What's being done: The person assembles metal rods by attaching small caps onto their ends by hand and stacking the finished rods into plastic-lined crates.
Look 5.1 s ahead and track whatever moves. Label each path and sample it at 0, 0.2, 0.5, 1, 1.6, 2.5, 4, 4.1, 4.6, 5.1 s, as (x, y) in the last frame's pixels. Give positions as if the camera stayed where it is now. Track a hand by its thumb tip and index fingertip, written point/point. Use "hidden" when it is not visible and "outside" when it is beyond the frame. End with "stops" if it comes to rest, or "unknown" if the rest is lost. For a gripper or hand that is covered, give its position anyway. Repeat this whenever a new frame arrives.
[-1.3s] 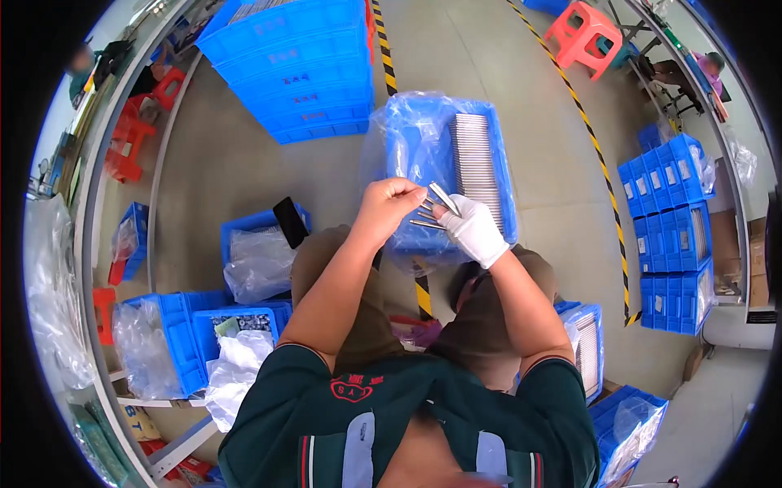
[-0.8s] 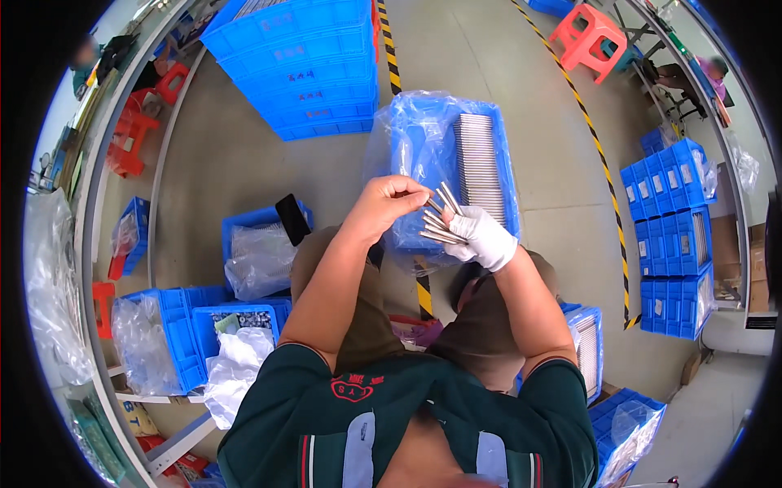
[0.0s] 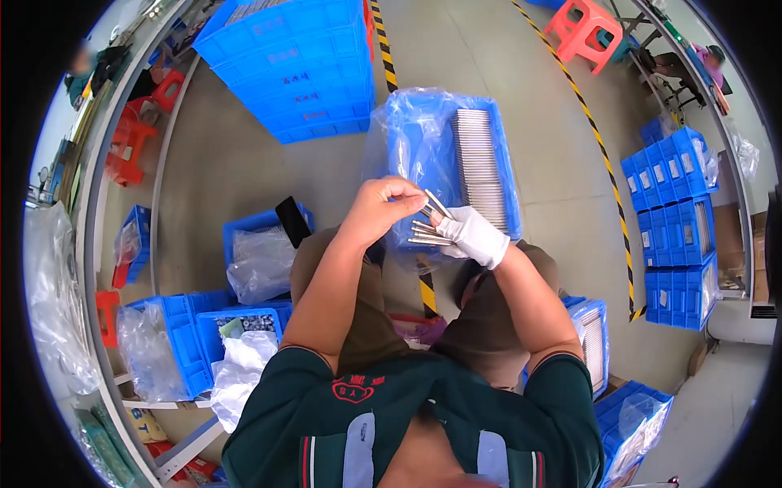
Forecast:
bunch of metal rods: (434, 224) (435, 223) (432, 229) (434, 213) (446, 205) (488, 227) (495, 227) (493, 227) (484, 221) hidden
left hand: (421, 199)/(422, 199) (414, 189)/(419, 191) (417, 196)/(421, 196) (405, 175)/(416, 180) (418, 178)/(427, 186) (426, 178)/(434, 188) stops
right hand: (434, 214)/(441, 236) (434, 215)/(441, 237) (430, 224)/(439, 243) (431, 226)/(435, 234) (437, 212)/(441, 215) (500, 224)/(498, 224) (506, 206)/(507, 210) (503, 203)/(503, 207) (488, 230)/(480, 220) (508, 205)/(502, 194)

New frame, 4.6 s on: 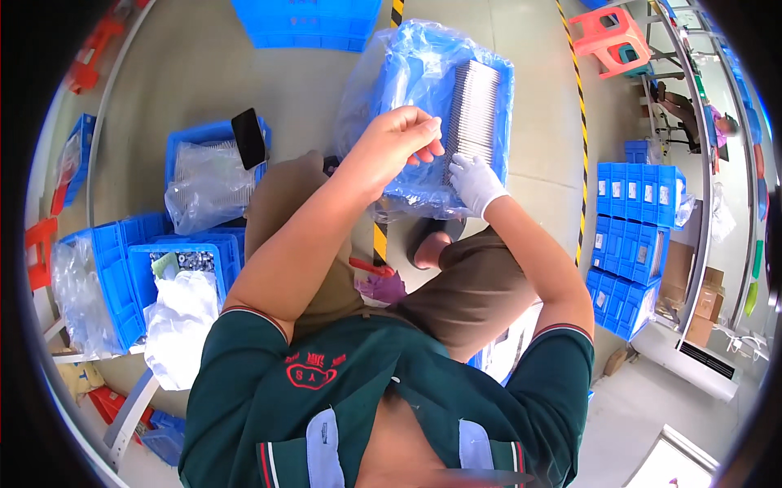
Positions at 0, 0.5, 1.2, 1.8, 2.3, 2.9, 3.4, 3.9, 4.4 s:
white liner sheet: hidden hidden (501, 320) (507, 326) (482, 328) (492, 333) (503, 332) stops
bunch of metal rods: hidden hidden hidden hidden hidden hidden (480, 347) (471, 312) (537, 314)
left hand: (436, 123)/(440, 136) (437, 124)/(439, 135) (427, 117)/(423, 125) (409, 114)/(402, 120) (392, 114)/(385, 121) (385, 112)/(379, 119) (397, 118)/(390, 124) (409, 124)/(405, 129) (434, 122)/(431, 135)
right hand: (465, 191)/(457, 178) (497, 174)/(494, 161) (485, 344)/(488, 340) (502, 358)/(504, 358) (479, 358)/(482, 356) (479, 350)/(481, 349) (478, 346)/(478, 346) (475, 319)/(477, 314) (538, 312)/(532, 316)

